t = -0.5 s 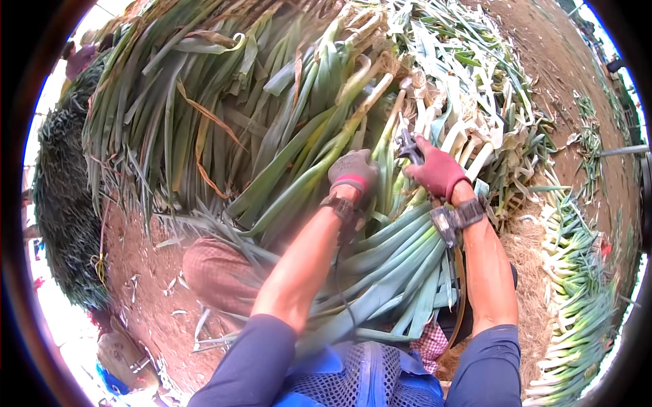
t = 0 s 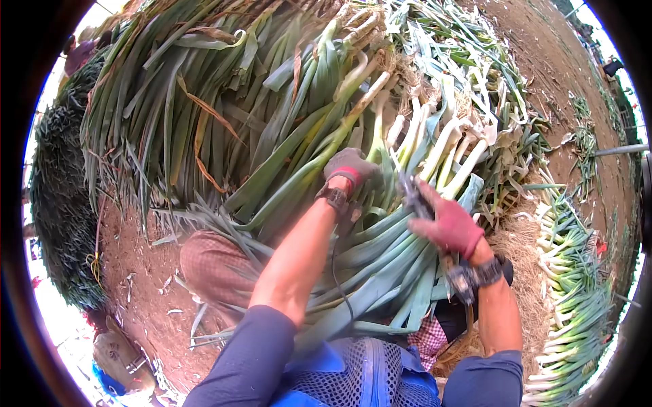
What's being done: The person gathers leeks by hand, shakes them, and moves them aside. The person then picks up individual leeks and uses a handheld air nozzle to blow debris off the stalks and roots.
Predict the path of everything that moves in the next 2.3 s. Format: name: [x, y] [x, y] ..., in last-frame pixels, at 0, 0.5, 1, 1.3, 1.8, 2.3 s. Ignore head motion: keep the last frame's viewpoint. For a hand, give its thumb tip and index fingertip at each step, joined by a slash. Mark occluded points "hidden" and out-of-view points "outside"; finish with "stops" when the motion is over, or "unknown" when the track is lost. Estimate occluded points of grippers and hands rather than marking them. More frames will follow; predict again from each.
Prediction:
handheld air nozzle: [413, 195] [408, 180] [422, 232] [393, 237] [397, 199] [400, 161]
leek with white stalk and green leaves: [375, 155] [373, 165] [369, 186] [364, 192] [365, 184] [368, 177]
left hand: [377, 168]/[362, 162] [376, 174]/[365, 167] [406, 230]/[407, 221] [371, 213]/[374, 205] [361, 201]/[357, 189] [364, 195]/[358, 179]
right hand: [410, 221]/[418, 174] [406, 204]/[417, 163] [425, 261]/[435, 207] [399, 272]/[410, 220] [397, 222]/[409, 178] [398, 179]/[415, 145]

